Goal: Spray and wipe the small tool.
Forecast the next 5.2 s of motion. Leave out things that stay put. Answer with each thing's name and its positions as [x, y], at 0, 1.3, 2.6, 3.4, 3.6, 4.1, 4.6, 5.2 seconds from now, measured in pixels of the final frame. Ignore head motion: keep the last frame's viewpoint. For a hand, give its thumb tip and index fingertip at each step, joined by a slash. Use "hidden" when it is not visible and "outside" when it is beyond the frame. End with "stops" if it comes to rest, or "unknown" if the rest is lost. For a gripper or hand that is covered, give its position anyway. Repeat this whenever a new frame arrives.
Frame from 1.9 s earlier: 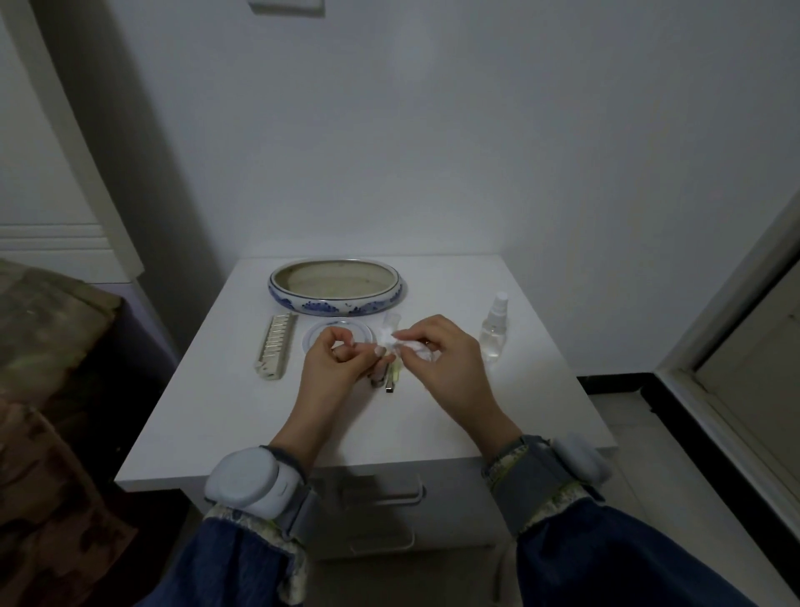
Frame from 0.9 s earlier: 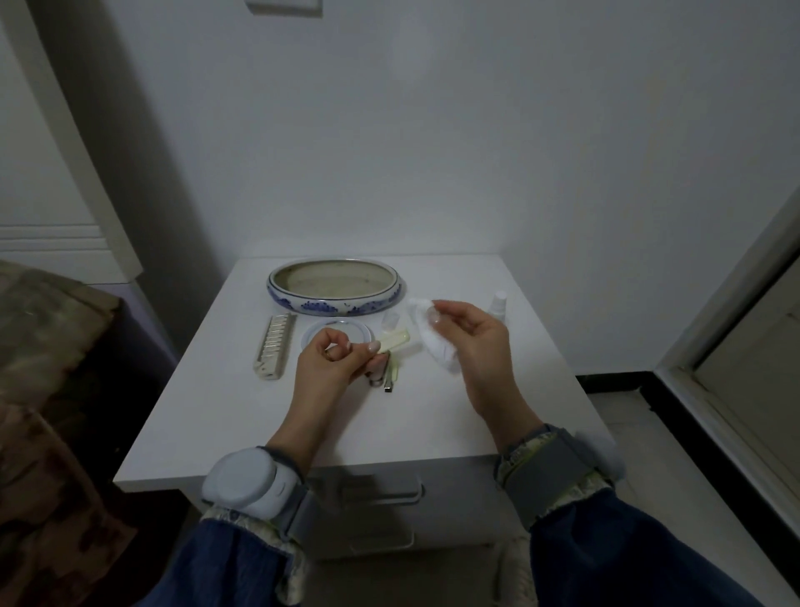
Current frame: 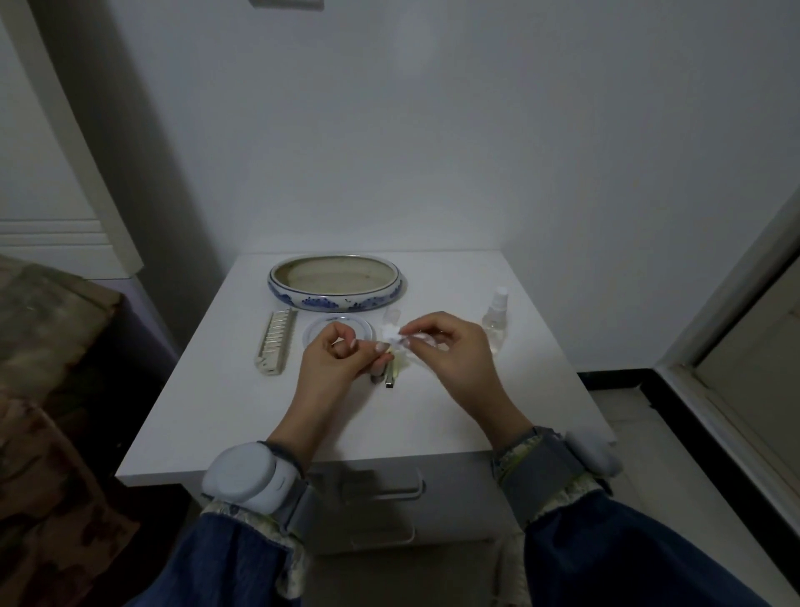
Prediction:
clear plastic bottle cap: [391, 317] [391, 317] [391, 317] [391, 317] [391, 317] [391, 315] [390, 313] [340, 311]
white wipe: [415, 340] [432, 346] stops
yellow oval hair clip: [394, 347] [381, 333] [412, 363] stops
left hand: [381, 344]/[352, 343] [363, 341]/[365, 332] [359, 336]/[368, 343] [348, 327]/[347, 324] [357, 328]/[353, 318] [404, 312]/[408, 300] [379, 307]/[390, 305] [343, 307]/[341, 299]
right hand: [407, 338]/[402, 333] [423, 337]/[421, 332] [411, 362]/[433, 374] [417, 329]/[421, 324] [448, 320]/[460, 318] [461, 321]/[484, 315] [457, 327]/[473, 320] [479, 319]/[533, 304]

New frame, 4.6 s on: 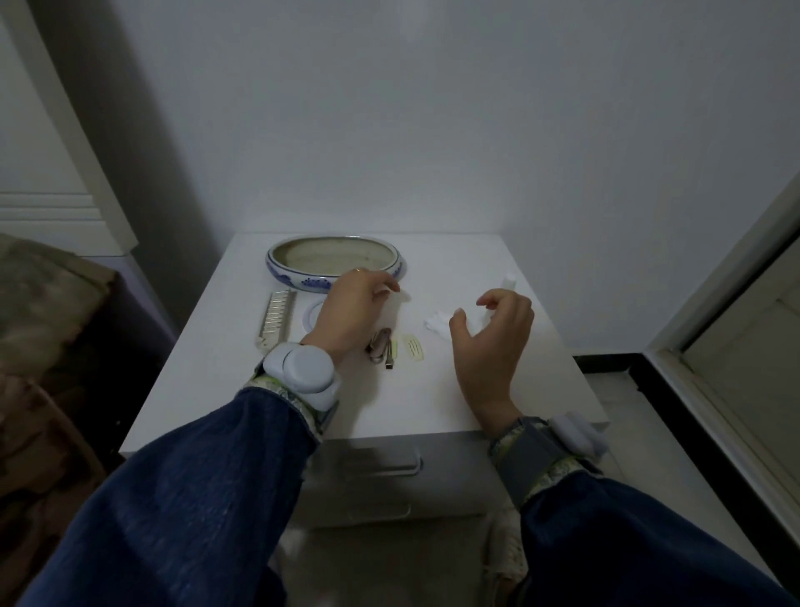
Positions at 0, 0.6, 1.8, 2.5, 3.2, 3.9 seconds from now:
small clear spray bottle: [502, 294] [502, 294] [416, 310] [403, 323] stops
clear plastic bottle cap: [392, 295] [343, 292] [346, 288] [361, 292] [377, 295] [378, 286]
left hand: [381, 289]/[392, 287] [346, 289]/[344, 280] [342, 281]/[341, 269] [356, 284]/[354, 275] [372, 286]/[371, 272] [376, 282]/[369, 251]
right hand: [459, 310]/[475, 304] [480, 302]/[535, 288] [416, 321]/[420, 285] [393, 331]/[399, 295] [392, 326]/[396, 307] [384, 327]/[388, 310]

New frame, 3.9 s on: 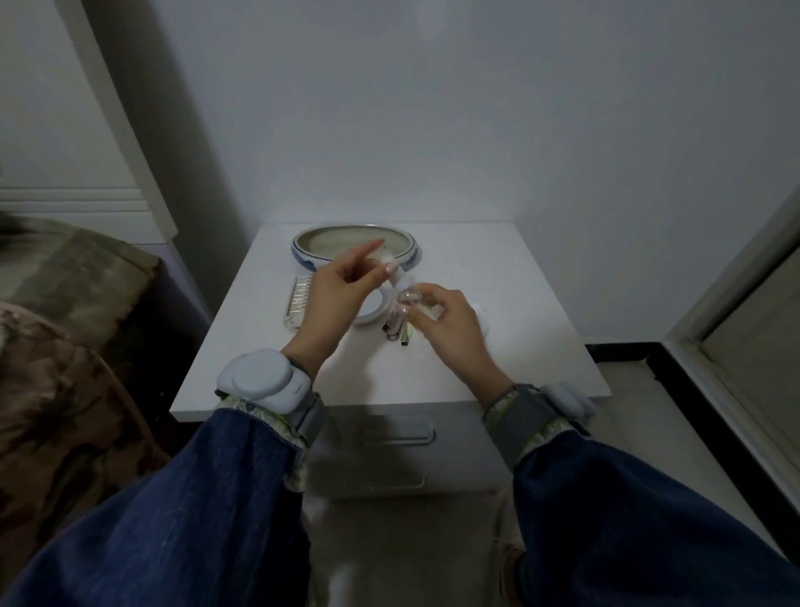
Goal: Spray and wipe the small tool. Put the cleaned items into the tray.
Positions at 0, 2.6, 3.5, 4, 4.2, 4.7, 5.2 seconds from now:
small clear spray bottle: [416, 295] [397, 306] [463, 255] [472, 255] stops
clear plastic bottle cap: [391, 267] [360, 308] [463, 230] [477, 229] stops
white wipe: [481, 320] [481, 320] [481, 320] [481, 320] [481, 320] [465, 315] hidden
left hand: [390, 263]/[383, 235] [321, 237]/[333, 230] [325, 266]/[345, 289] [344, 280]/[354, 314] [337, 281]/[350, 314] [334, 280]/[348, 310] [308, 294]/[291, 291]
right hand: [397, 306]/[402, 291] [393, 319]/[389, 294] [455, 256]/[458, 251] [468, 255]/[472, 246] [468, 256]/[476, 243] [443, 298]/[455, 293] [472, 286]/[492, 286]

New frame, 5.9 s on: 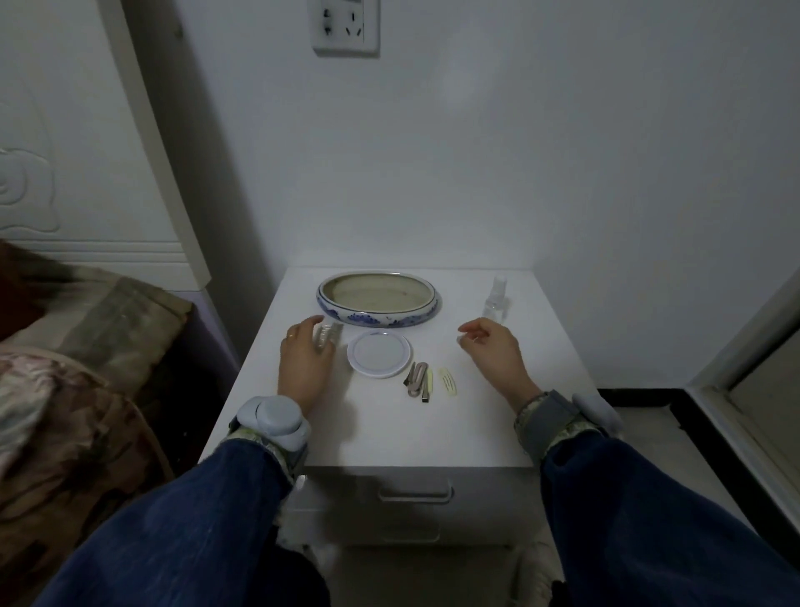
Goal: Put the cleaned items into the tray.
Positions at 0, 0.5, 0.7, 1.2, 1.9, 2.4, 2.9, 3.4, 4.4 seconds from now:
blue and white oval ceramic tray: [378, 298] [378, 298] [381, 294] [389, 298] [407, 324] [410, 330] stops
cream comb: [329, 337] [329, 337] [329, 337] [329, 337] hidden hidden [327, 364] [344, 311] [382, 323]
left hand: [330, 335]/[319, 316] [333, 304]/[334, 285] [329, 294]/[328, 277] [336, 301]/[339, 296] [348, 325]/[353, 316] [353, 328]/[355, 315] [331, 362]/[319, 376] [344, 323]/[332, 335] [368, 316]/[362, 312]
right hand: [462, 339]/[458, 331] [439, 334]/[444, 298] [439, 328]/[447, 293] [448, 327]/[434, 301] [473, 348]/[458, 322] [476, 353]/[463, 326] [486, 355]/[475, 340] [484, 345]/[471, 339] [485, 345]/[476, 335]

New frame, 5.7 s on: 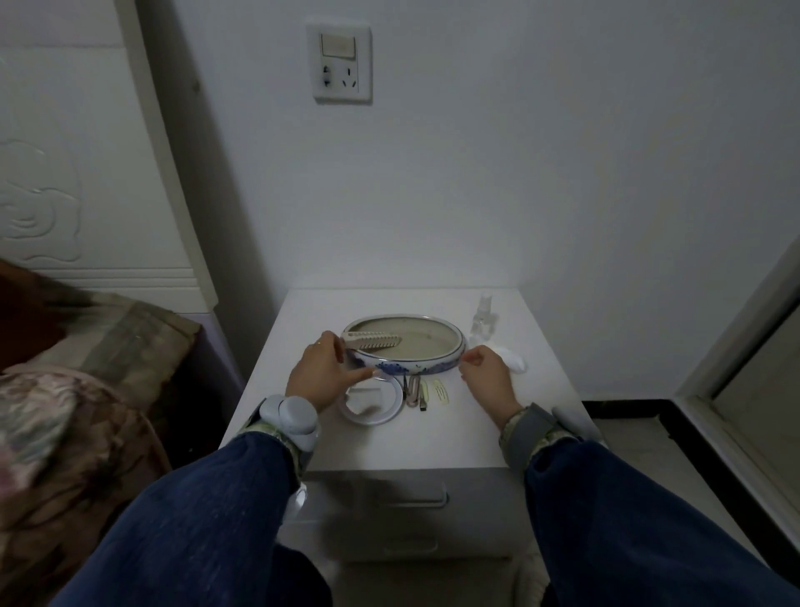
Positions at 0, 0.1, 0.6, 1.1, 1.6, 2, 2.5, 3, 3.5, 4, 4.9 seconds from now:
round white compact mirror: [371, 398] [371, 398] [377, 393] [383, 378] [398, 364] [409, 330] [406, 343] stops
yellow oval hair clip: [440, 390] [440, 390] [440, 390] [440, 390] [440, 390] [440, 390] [440, 390] [440, 390] [440, 390] [439, 384] [437, 372]
slim yellow hair clip: [424, 394] [424, 394] [424, 394] [424, 394] [424, 394] [424, 394] [424, 394] [424, 394] [424, 394] [426, 399] [442, 376]
left hand: [378, 368]/[343, 356] [385, 387]/[354, 367] [395, 417]/[365, 369] [397, 406]/[370, 363] [409, 392]/[382, 334] [353, 359]/[328, 332] [357, 381]/[350, 376] [365, 383]/[363, 380] [409, 387]/[393, 386] [406, 393]/[398, 388] [394, 397]/[394, 389]
right hand: [463, 363]/[459, 363] [461, 365]/[455, 367] [454, 376]/[450, 371] [428, 364]/[425, 382] [413, 358]/[415, 363] [423, 333]/[420, 321] [430, 350]/[417, 332] [423, 358]/[417, 336] [434, 382]/[452, 388] [423, 390]/[440, 377] [444, 379]/[446, 378]

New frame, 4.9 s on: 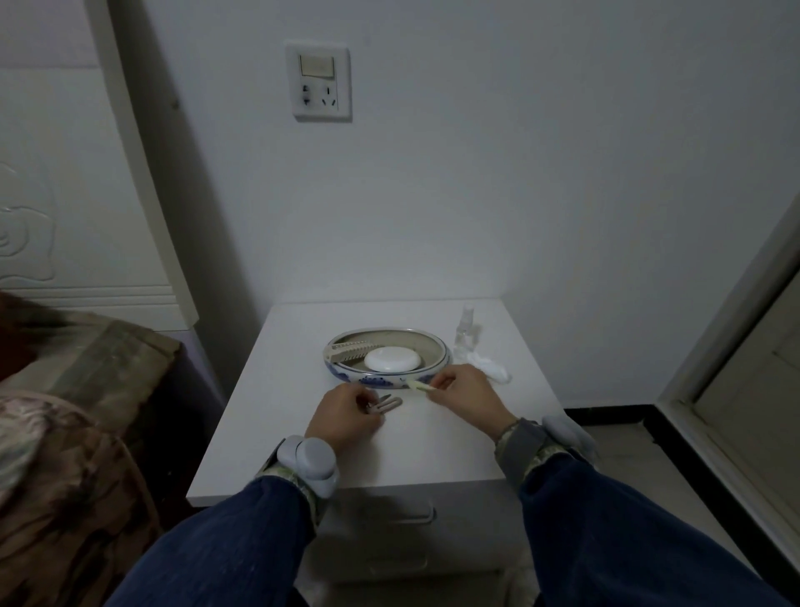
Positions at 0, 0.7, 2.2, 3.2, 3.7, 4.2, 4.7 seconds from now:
yellow oval hair clip: [421, 386] [429, 349] hidden hidden hidden hidden hidden
slim yellow hair clip: [426, 389] [430, 353] hidden hidden hidden hidden hidden
pinkish-brown oval hair clip: [388, 404] [381, 405] [395, 407] [400, 388] [424, 342] [425, 355] hidden
slim dark brown hair clip: [381, 400] [371, 398] hidden hidden [423, 416] stops
left hand: [379, 412]/[379, 403] [371, 406]/[373, 388] [378, 399]/[379, 384] [384, 392]/[387, 383] [366, 385]/[370, 387] [358, 392]/[366, 397] [363, 390]/[371, 398]
right hand: [428, 392]/[430, 391] [440, 351]/[435, 344] [394, 392]/[392, 364] [413, 393]/[411, 387] [436, 344]/[429, 344] [434, 351]/[435, 371] [422, 406]/[421, 404]

